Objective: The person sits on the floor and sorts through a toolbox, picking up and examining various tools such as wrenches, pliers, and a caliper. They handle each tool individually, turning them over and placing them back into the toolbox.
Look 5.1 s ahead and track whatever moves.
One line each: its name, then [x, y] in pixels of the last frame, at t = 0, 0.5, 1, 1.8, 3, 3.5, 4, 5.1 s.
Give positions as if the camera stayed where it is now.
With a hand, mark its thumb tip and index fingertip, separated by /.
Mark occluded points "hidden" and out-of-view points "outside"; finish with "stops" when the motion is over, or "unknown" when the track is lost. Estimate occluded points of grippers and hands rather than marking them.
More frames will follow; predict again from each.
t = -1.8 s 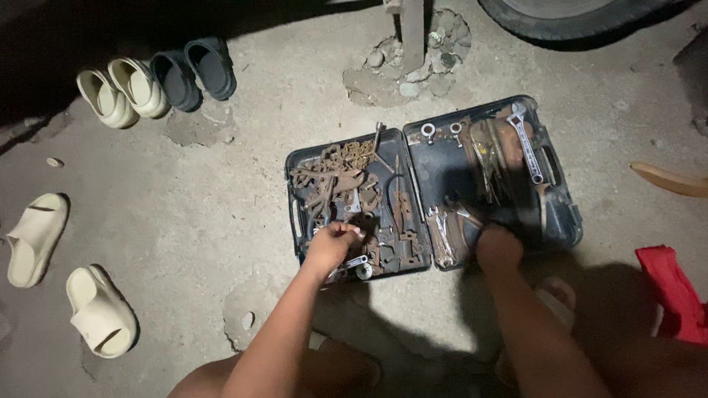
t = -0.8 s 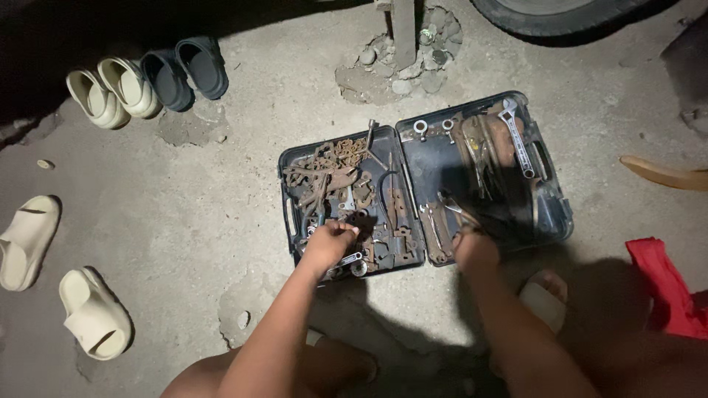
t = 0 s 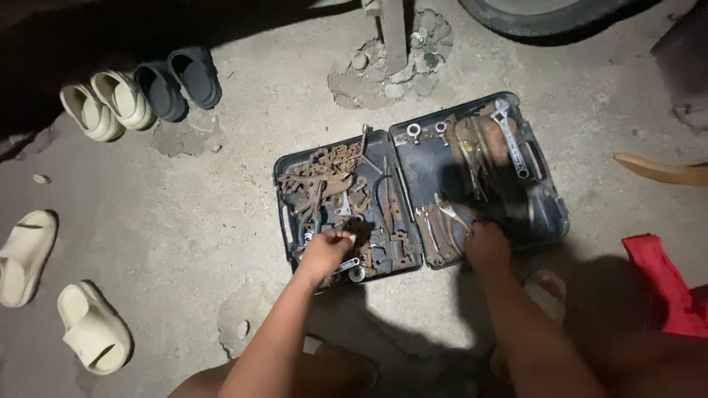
large silver adjustable wrench: [337, 269] [337, 269] [337, 269] [337, 269] [342, 274] [371, 208] [340, 223] [348, 213]
left hand: [353, 239]/[350, 240] [352, 240]/[348, 241] [350, 239]/[348, 240] [320, 269]/[311, 261] [302, 265]/[290, 264] [354, 204]/[362, 205] [327, 192]/[333, 203] [344, 186]/[345, 184]
right hand: [468, 234]/[476, 232] [492, 228]/[499, 224] [487, 236]/[497, 232] [441, 234]/[443, 228] [371, 265]/[369, 264] [403, 226]/[400, 227] [373, 242]/[370, 240] [375, 240]/[374, 235]

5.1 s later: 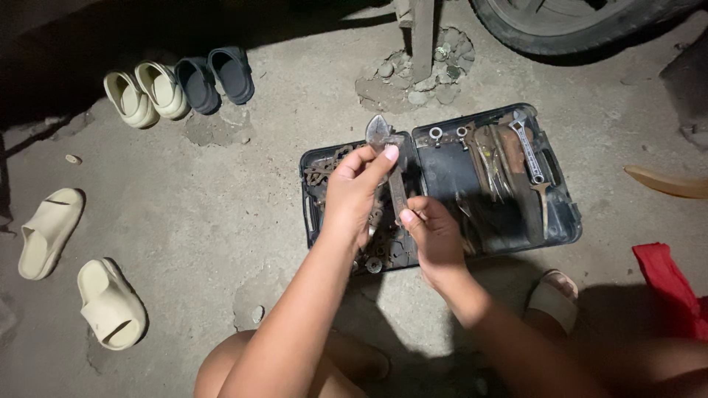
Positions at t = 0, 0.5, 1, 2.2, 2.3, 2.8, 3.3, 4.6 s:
left hand: [390, 154]/[389, 154] [389, 154]/[386, 151] [385, 150]/[384, 151] [385, 152]/[386, 150] [383, 148]/[385, 152] [381, 149]/[384, 149] [381, 155]/[380, 148] [367, 143]/[367, 128]

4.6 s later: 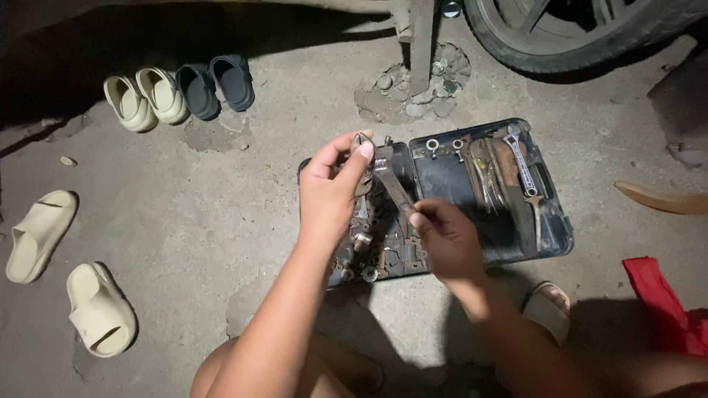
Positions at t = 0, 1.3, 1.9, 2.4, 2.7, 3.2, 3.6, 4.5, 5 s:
left hand: [368, 150]/[368, 136] [380, 159]/[381, 158] [382, 159]/[383, 160] [387, 165]/[382, 157] [387, 164]/[384, 160] [379, 164]/[376, 149] [380, 161]/[379, 151] [385, 162]/[383, 154] [392, 172]/[389, 156]

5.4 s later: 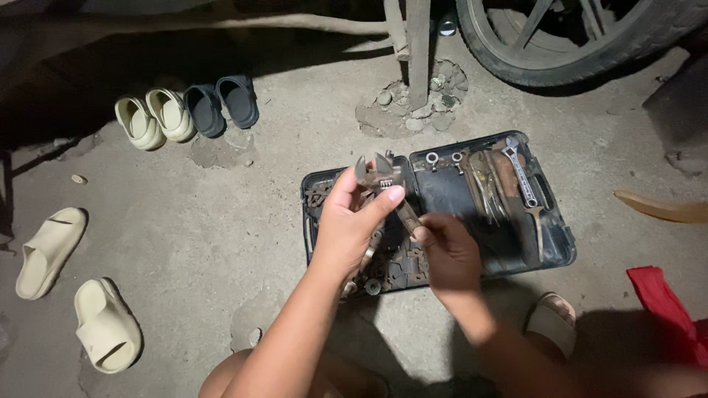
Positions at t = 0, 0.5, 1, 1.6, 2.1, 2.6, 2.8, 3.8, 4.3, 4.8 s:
large silver adjustable wrench: [397, 200] [392, 197] [392, 198] [391, 198] [390, 197] [393, 196] [390, 196] [388, 194] [387, 195] [381, 202]
left hand: [397, 193]/[390, 173] [385, 183]/[384, 171] [388, 190]/[382, 172] [387, 189]/[381, 172] [384, 184]/[382, 172] [385, 182]/[382, 172] [380, 184]/[377, 170] [376, 179]/[374, 172] [372, 179]/[372, 161] [361, 171]/[363, 166]

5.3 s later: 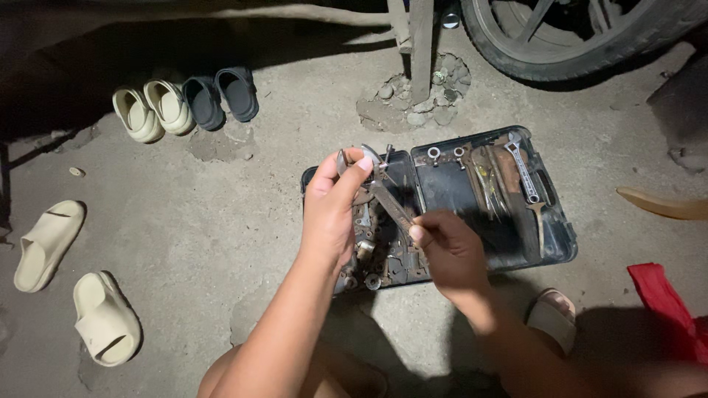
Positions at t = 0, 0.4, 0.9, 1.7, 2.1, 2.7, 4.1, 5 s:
large silver adjustable wrench: [383, 195] [396, 197] [398, 194] [396, 191] stops
left hand: [365, 162]/[367, 157] [390, 190]/[380, 168] [389, 187]/[382, 172] [384, 179]/[383, 168] [383, 177]/[380, 165] [384, 174]/[380, 173] [381, 172]/[377, 181] [389, 172]/[387, 174]

